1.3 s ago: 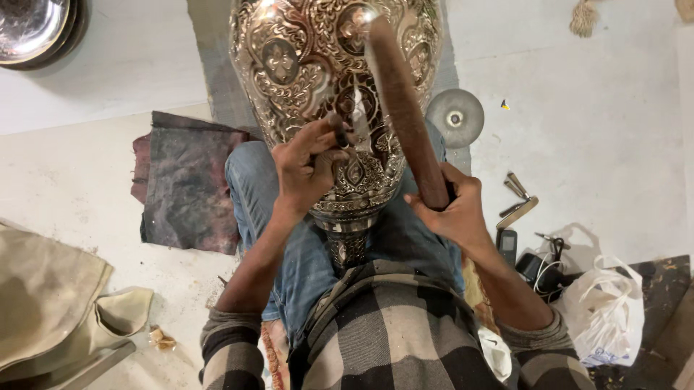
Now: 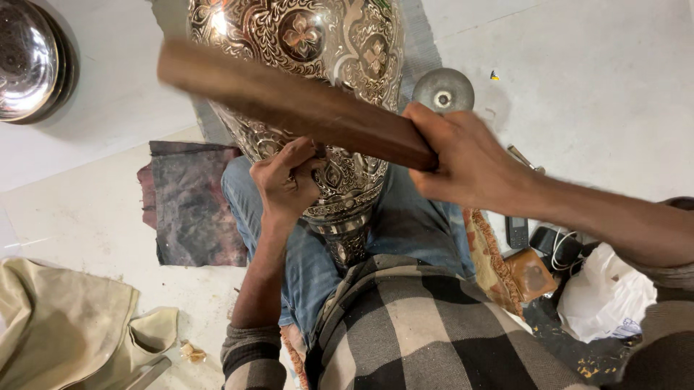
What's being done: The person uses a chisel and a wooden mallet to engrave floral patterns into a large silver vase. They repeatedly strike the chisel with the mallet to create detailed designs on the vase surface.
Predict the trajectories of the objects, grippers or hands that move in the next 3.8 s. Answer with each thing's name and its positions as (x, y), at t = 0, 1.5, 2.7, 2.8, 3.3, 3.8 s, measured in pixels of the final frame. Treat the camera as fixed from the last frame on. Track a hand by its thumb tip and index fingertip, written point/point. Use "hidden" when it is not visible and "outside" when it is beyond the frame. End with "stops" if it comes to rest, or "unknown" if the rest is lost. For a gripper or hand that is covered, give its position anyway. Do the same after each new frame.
wooden mallet stick: (301, 108) (341, 116) (399, 70) (357, 86) (317, 112) (387, 114)
small metal chisel: (319, 151) (326, 150) (325, 139) (326, 138) (322, 146) (289, 133)
left hand: (302, 152)/(310, 142) (306, 155)/(319, 139) (295, 150)/(315, 129) (294, 151)/(314, 130) (294, 158)/(314, 133) (305, 146)/(286, 118)
right hand: (418, 169)/(413, 143) (426, 189)/(421, 160) (416, 163)/(424, 139) (424, 166)/(423, 126) (414, 169)/(415, 135) (379, 201)/(387, 177)

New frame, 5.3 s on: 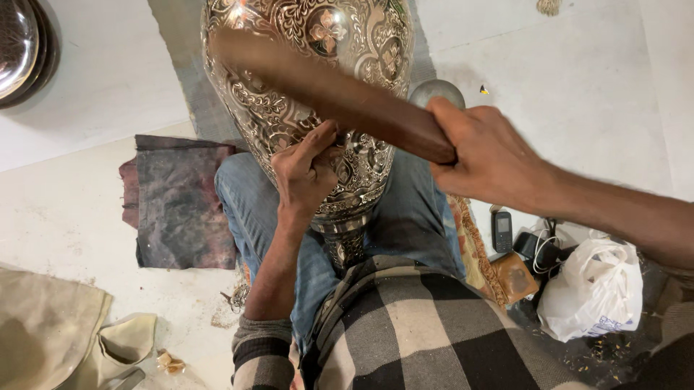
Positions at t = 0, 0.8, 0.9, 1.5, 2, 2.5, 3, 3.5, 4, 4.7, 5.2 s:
wooden mallet stick: (334, 95) (351, 105) (350, 102) (364, 70) (342, 87) (425, 142) (409, 174) (358, 145) (346, 135) (310, 131) (318, 145)
small metal chisel: (339, 138) (344, 138) (345, 136) (345, 119) (345, 126) (284, 145) (300, 162) (310, 172) (314, 167) (315, 168) (317, 173)
left hand: (318, 147)/(330, 121) (321, 143)/(335, 123) (323, 145)/(336, 122) (318, 137)/(331, 109) (321, 140)/(334, 109) (302, 161)/(282, 129) (296, 167)/(290, 141) (300, 173)/(300, 152) (295, 175)/(298, 155) (298, 174)/(304, 156) (300, 178)/(309, 154)
right hand: (448, 165)/(446, 137) (450, 163)/(451, 134) (456, 163)/(455, 134) (451, 147)/(451, 118) (447, 145)/(441, 114) (386, 194)/(405, 182) (372, 225)/(383, 210) (360, 215)/(370, 193) (397, 192)/(391, 167) (386, 189)/(386, 164) (402, 194)/(398, 166)

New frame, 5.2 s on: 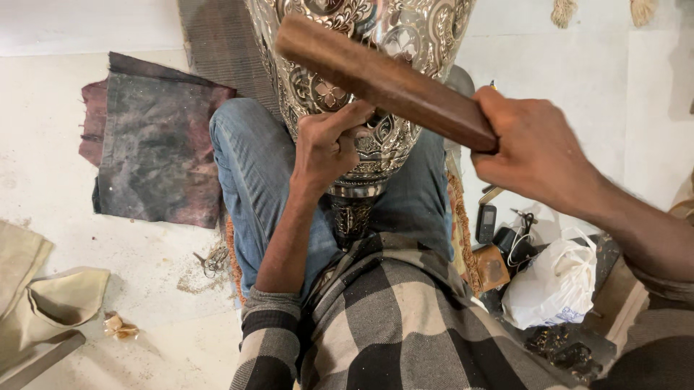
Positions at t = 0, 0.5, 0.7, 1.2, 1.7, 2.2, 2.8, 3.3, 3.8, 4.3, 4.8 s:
wooden mallet stick: (388, 85) (421, 68) (407, 90) (420, 71) (413, 80) (439, 48) (444, 51) (471, 44) (430, 102) (458, 69) (387, 77)
small metal chisel: (374, 119) (383, 112) (379, 118) (387, 110) (390, 112) (394, 101) (393, 101) (353, 92) (351, 112) (380, 106) (358, 117)
left hand: (348, 124)/(375, 93) (355, 119)/(378, 98) (356, 120)/(378, 98) (354, 119)/(381, 98) (354, 117)/(387, 95) (355, 116)/(387, 85) (356, 115)/(384, 87) (359, 106)/(348, 68) (344, 110)/(351, 92) (355, 113)/(375, 94) (348, 111)/(358, 91)
right hand: (474, 153)/(477, 121) (482, 155)/(483, 124) (484, 149)/(487, 122) (474, 145)/(486, 119) (483, 152)/(486, 131) (485, 131)/(491, 107) (482, 131)/(494, 105) (465, 125)/(475, 99) (415, 182)/(434, 164) (451, 143)/(462, 108) (472, 154)/(462, 117)

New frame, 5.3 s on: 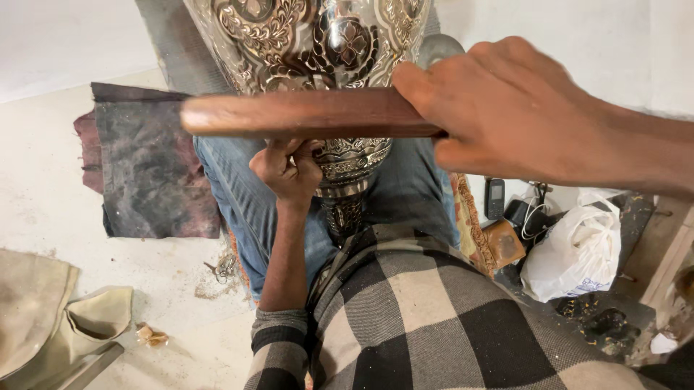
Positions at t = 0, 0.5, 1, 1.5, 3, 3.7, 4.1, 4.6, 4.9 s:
wooden mallet stick: (317, 114) (239, 96) (292, 111) (264, 101) (311, 102) (310, 93) (345, 53) (397, 80) (382, 99)
small metal chisel: hidden hidden hidden hidden (315, 136) (316, 129) (320, 118) (293, 120) (313, 124)
left hand: (305, 126)/(300, 113) (304, 128)/(295, 108) (306, 126)/(306, 113) (299, 130)/(307, 113) (301, 124)/(317, 114) (296, 131)/(314, 112) (298, 131)/(306, 104) (298, 127)/(276, 96) (291, 132)/(300, 114)
right hand: (446, 129)/(425, 97) (423, 124)/(405, 92) (432, 124)/(407, 91) (425, 136)/(409, 101) (445, 140)/(430, 110) (428, 134)/(426, 97) (407, 119)/(409, 87) (376, 175)/(386, 151) (395, 169)/(407, 150)

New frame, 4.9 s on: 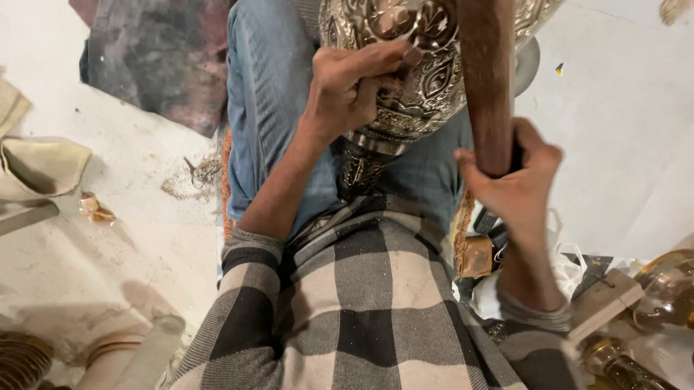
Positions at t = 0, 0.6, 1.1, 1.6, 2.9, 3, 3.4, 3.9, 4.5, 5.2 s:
wooden mallet stick: (488, 70) (468, 35) (485, 37) (447, 37) (453, 34) (509, 17) (435, 22) (433, 25) (468, 54) (432, 36)
small metal chisel: (408, 62) (413, 61) (412, 65) (404, 73) (419, 70) (426, 63) (415, 67) (415, 69) (409, 80) (401, 80)
left hand: (376, 59)/(405, 42) (382, 62)/(408, 38) (387, 67)/(409, 42) (375, 71)/(407, 49) (376, 65)/(415, 48) (382, 67)/(418, 40) (373, 71)/(413, 55) (376, 69)/(422, 44) (374, 70)/(411, 59) (364, 79)/(408, 61)
right hand: (460, 152)/(481, 138) (520, 117)/(550, 87) (504, 136)/(524, 104) (505, 143)/(527, 113) (523, 140)/(538, 110) (520, 127)/(539, 99) (521, 118)/(548, 90) (516, 126)/(541, 99) (454, 157)/(481, 142) (502, 158)/(516, 113)

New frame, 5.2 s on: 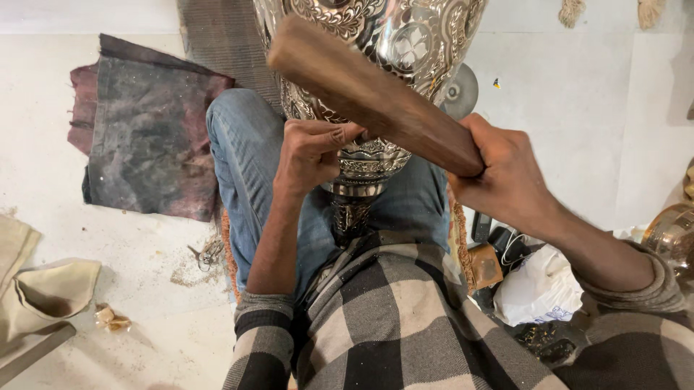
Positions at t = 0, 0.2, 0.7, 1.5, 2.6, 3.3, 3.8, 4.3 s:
wooden mallet stick: (376, 100) (376, 99) (384, 116) (389, 134) (421, 124) (471, 187) (412, 176) (418, 181)
small metal chisel: (363, 135) (363, 137) (358, 141) hidden (387, 133) (377, 128) (373, 139) (361, 162)
left hand: (333, 141)/(364, 121) (332, 148)/(360, 127) (331, 145)/(362, 127) (334, 148)/(360, 134) (343, 148)/(387, 122) (344, 133)/(381, 113) (333, 133)/(376, 127) (333, 153)/(374, 164)
right hand: (461, 175)/(459, 139) (455, 173)/(452, 137) (458, 185)/(458, 153) (457, 184)/(461, 153) (444, 168)/(456, 167) (401, 194)/(407, 196) (371, 199)/(385, 195) (386, 190)/(400, 188)

